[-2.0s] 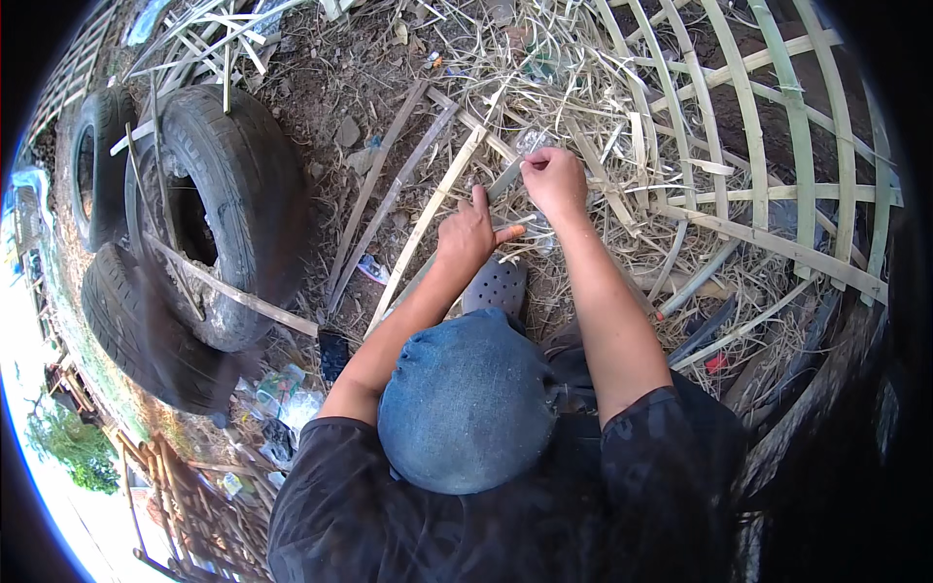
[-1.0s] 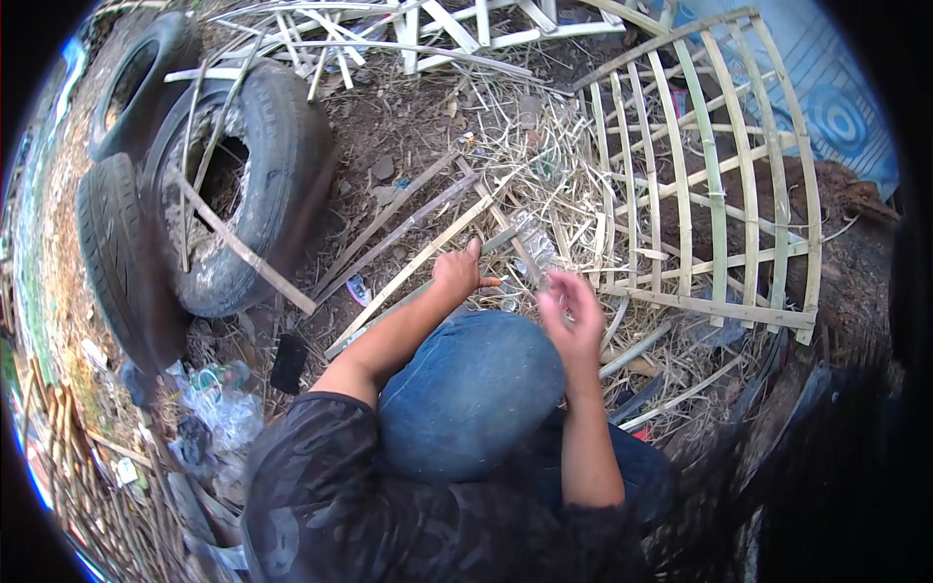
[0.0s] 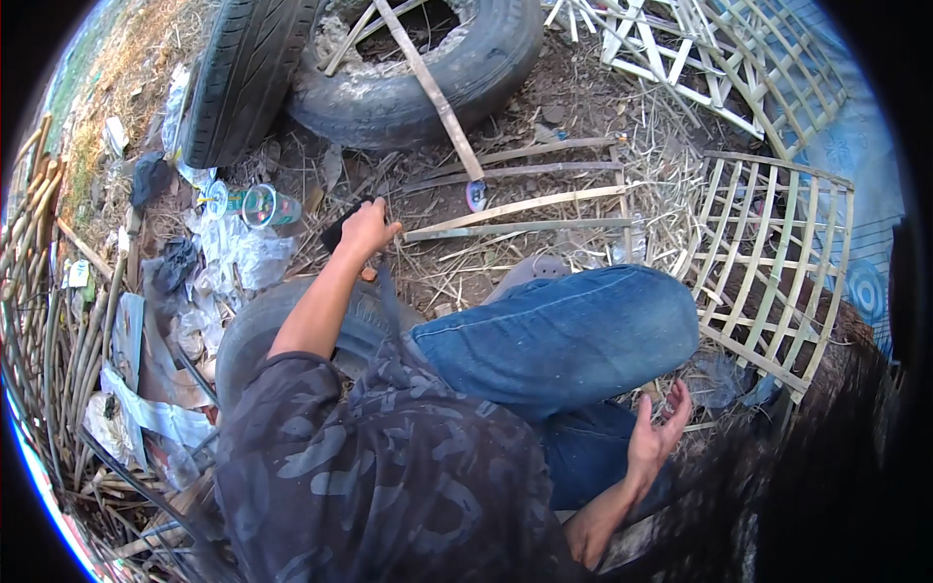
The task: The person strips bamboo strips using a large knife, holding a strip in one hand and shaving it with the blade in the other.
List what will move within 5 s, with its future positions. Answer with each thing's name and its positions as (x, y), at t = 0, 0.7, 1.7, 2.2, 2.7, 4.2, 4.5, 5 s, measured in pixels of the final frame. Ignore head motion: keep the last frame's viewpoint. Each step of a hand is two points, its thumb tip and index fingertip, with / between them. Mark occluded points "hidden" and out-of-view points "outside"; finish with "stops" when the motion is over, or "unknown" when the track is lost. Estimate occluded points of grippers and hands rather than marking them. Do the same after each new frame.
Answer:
small metal nail: hidden hidden hidden (449, 172) (641, 405) (619, 221) stops
left hand: (397, 227)/(381, 212) (394, 224)/(393, 219) (352, 186)/(357, 199) (425, 153)/(434, 170) (622, 413)/(627, 389) (615, 227)/(615, 216) (615, 228)/(612, 220) (615, 229)/(607, 223)
right hand: (646, 399)/(678, 381) (637, 400)/(669, 380) (631, 398)/(662, 378) (655, 403)/(679, 385) (630, 415)/(656, 380) (623, 224)/(623, 221) stops

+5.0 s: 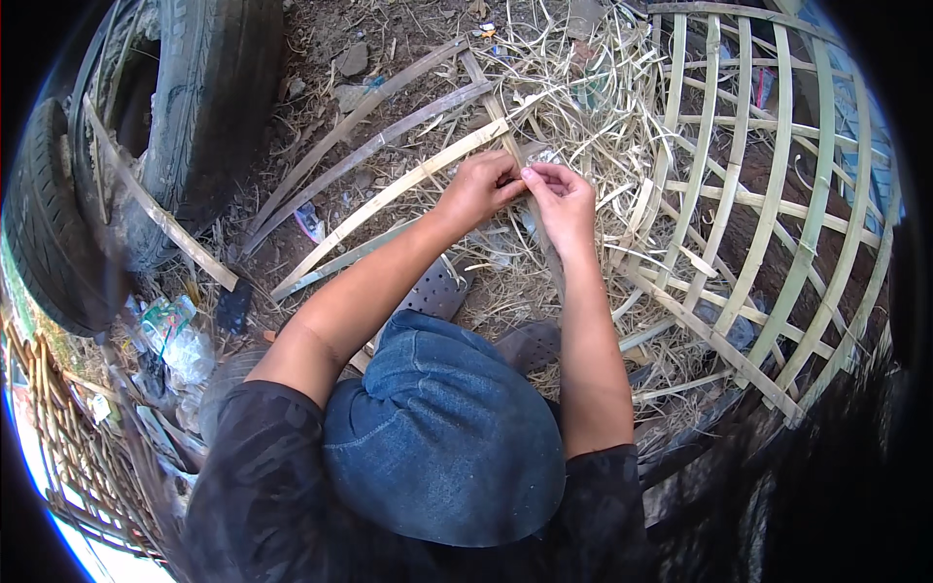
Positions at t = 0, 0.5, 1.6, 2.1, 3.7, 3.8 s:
hammer with pale handle: (652, 332) (652, 332) (632, 335) (658, 376) (569, 257) (565, 256)
right hand: (524, 172)/(531, 168) (517, 182)/(529, 172) (611, 328)/(615, 340) (643, 368)/(631, 375) (542, 309)/(548, 319) (542, 308)/(549, 318)

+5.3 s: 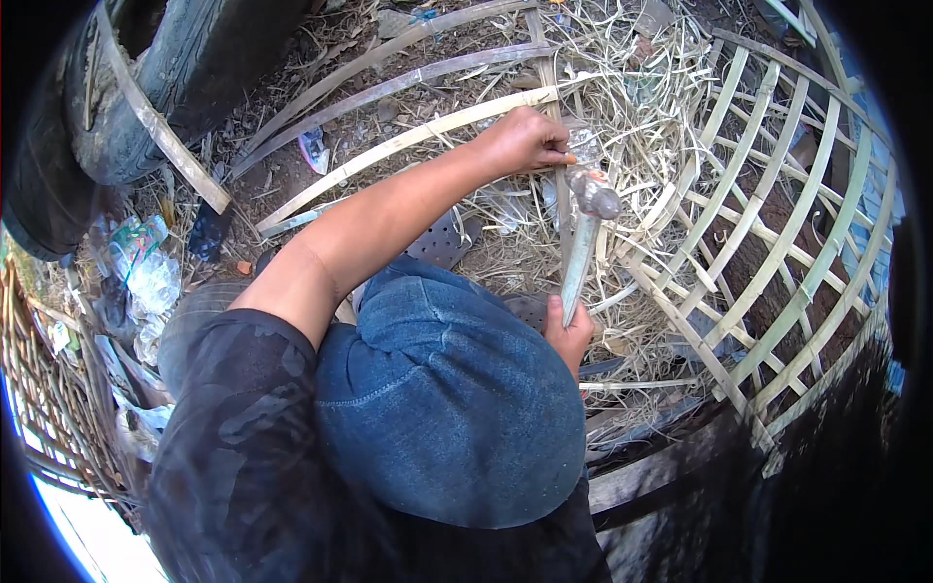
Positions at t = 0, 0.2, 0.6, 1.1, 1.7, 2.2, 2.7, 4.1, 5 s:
hammer with pale handle: (583, 245) (590, 244) (595, 227) (586, 217) (603, 238) (586, 221) (587, 226) (600, 241) (598, 238)
right hand: (552, 296)/(550, 307) (554, 297)/(551, 311) (562, 283)/(558, 291) (566, 278)/(562, 292) (569, 289)/(565, 302) (569, 282)/(565, 298) (572, 283)/(565, 305) (571, 296)/(559, 311) (572, 292)/(559, 310)

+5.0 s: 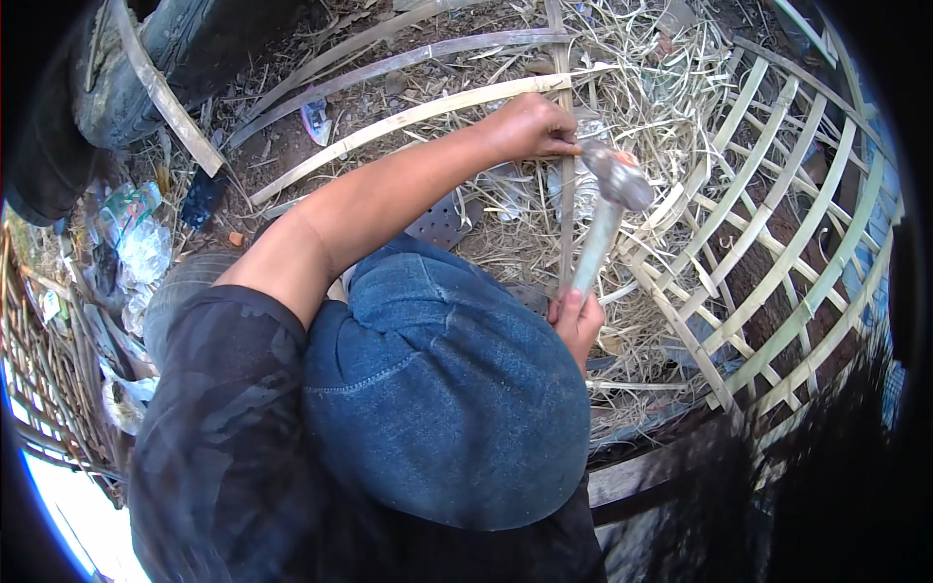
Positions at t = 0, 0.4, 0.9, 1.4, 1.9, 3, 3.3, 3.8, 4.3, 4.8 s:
hammer with pale handle: (602, 230) (597, 222) (595, 215) (602, 231) (613, 235) (610, 252) (604, 243) (596, 219) (604, 223) (614, 222)
left hand: (567, 147)/(557, 136) (566, 146)/(559, 138) (569, 147)/(561, 139) (569, 148)/(561, 138) (569, 147)/(561, 136) (561, 154)/(561, 114) (541, 153)/(522, 134) (542, 157)/(520, 136) stops
right hand: (572, 284)/(557, 302) (572, 278)/(559, 299) (576, 278)/(561, 295) (579, 282)/(560, 300) (581, 284)/(561, 299) (580, 307)/(552, 315) (568, 296)/(546, 310) (567, 275)/(546, 292) (578, 280)/(555, 298) (584, 280)/(560, 295)

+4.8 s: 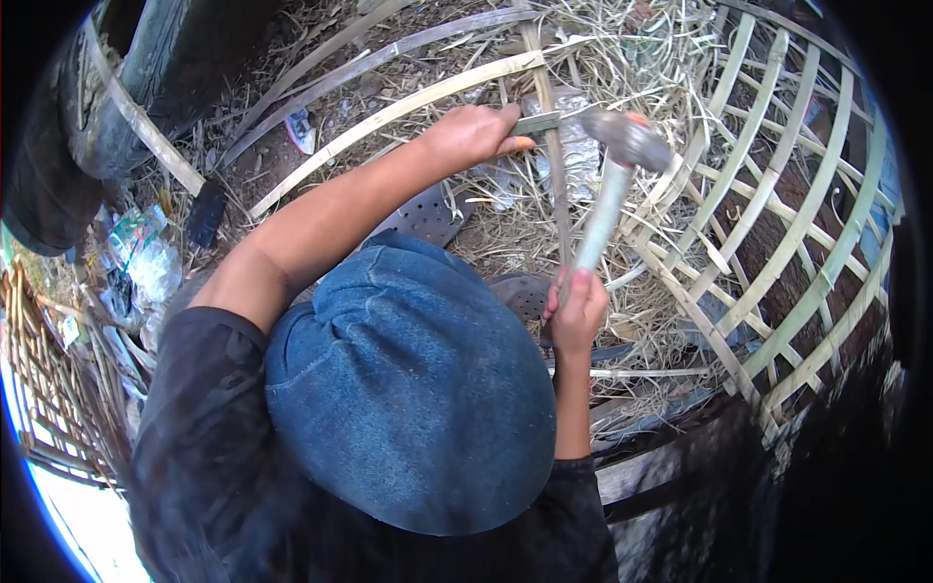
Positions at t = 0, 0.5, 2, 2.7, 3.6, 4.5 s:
right hand: (581, 265)/(558, 283) (581, 266)/(553, 281) (571, 251)/(551, 273) (564, 278)/(542, 290) (576, 270)/(547, 280) (568, 254)/(543, 260)

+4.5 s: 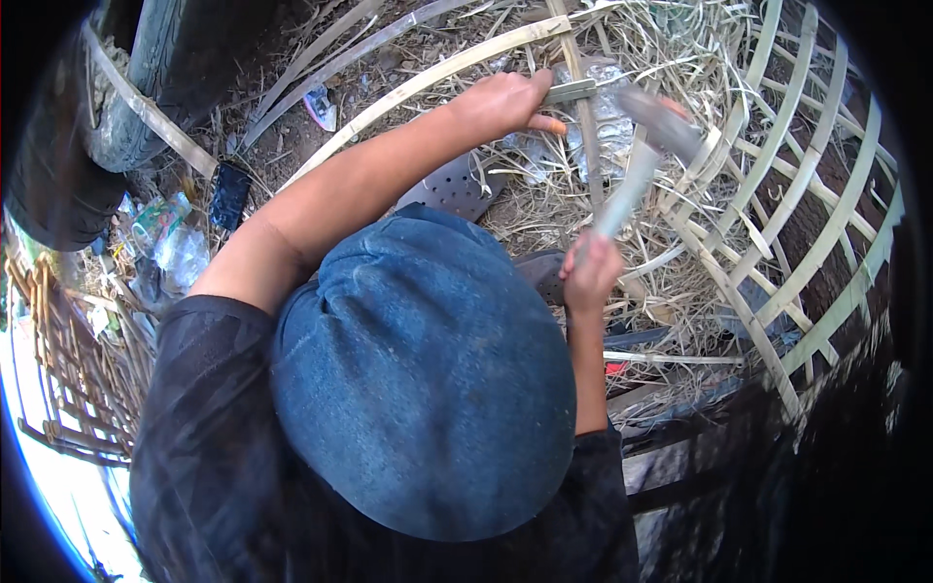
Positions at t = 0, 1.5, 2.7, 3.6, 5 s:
hammer with pale handle: (634, 178) (650, 194) (607, 164) (659, 187) (650, 195)
left hand: (561, 129)/(537, 91) (560, 133)/(537, 92) (554, 130)/(536, 91) (557, 132)/(538, 92) (494, 135)/(492, 70)
right hand: (605, 231)/(579, 238) (604, 232)/(585, 241) (597, 225)/(581, 242) (617, 227)/(593, 242) (643, 249)/(644, 261)

